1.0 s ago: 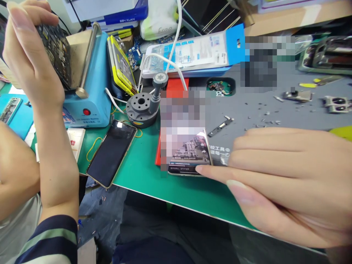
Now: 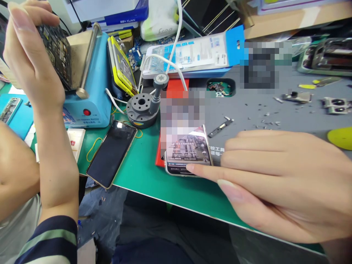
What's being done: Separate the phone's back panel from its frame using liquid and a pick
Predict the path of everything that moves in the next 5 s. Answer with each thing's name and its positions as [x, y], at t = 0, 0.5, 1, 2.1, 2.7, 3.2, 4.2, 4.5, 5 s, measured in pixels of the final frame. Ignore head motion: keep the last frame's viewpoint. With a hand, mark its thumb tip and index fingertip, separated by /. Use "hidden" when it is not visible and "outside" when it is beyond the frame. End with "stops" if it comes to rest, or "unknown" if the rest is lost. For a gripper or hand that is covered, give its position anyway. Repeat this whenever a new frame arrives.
left hand: [14, 36]/[60, 22] [18, 31]/[63, 21] [16, 36]/[59, 22] [19, 30]/[62, 22] [17, 26]/[62, 20] [17, 33]/[63, 20] [15, 41]/[56, 23] [17, 33]/[58, 24] [17, 22]/[62, 25]
right hand: [221, 179]/[195, 173] [227, 177]/[201, 172] [226, 177]/[199, 176] [229, 176]/[200, 176] [229, 178]/[203, 174] stops

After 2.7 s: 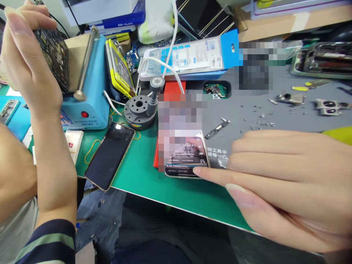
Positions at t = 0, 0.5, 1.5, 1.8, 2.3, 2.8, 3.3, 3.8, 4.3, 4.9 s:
left hand: [14, 31]/[59, 24] [14, 38]/[60, 24] [11, 45]/[54, 27] [13, 38]/[55, 28] [13, 28]/[60, 29] [12, 31]/[57, 28] [13, 34]/[58, 29] [13, 31]/[60, 31] [12, 34]/[60, 29] [12, 30]/[61, 27]
right hand: [225, 181]/[200, 177] [227, 181]/[204, 176] [226, 183]/[201, 176] [227, 182]/[203, 177] [224, 182]/[202, 177] [226, 179]/[197, 175] [224, 178]/[200, 175] [226, 178]/[201, 175] [232, 178]/[205, 176] [230, 179]/[204, 176]

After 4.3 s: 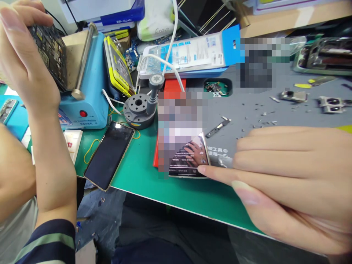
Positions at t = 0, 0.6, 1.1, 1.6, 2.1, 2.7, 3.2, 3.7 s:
left hand: [3, 29]/[56, 25] [3, 25]/[56, 22] [3, 32]/[51, 19] [5, 30]/[56, 23] [2, 26]/[53, 22] [4, 22]/[58, 25] [5, 18]/[60, 19] [2, 16]/[62, 20]

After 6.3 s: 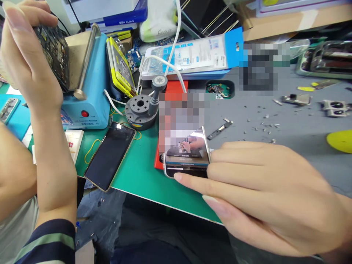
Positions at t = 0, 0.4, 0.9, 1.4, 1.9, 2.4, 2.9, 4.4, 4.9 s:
left hand: [11, 27]/[61, 23] [12, 31]/[60, 21] [13, 31]/[64, 20] [11, 22]/[65, 19] [12, 32]/[61, 20] [9, 27]/[65, 22] [5, 11]/[60, 23] [8, 24]/[62, 21] [6, 28]/[62, 18]

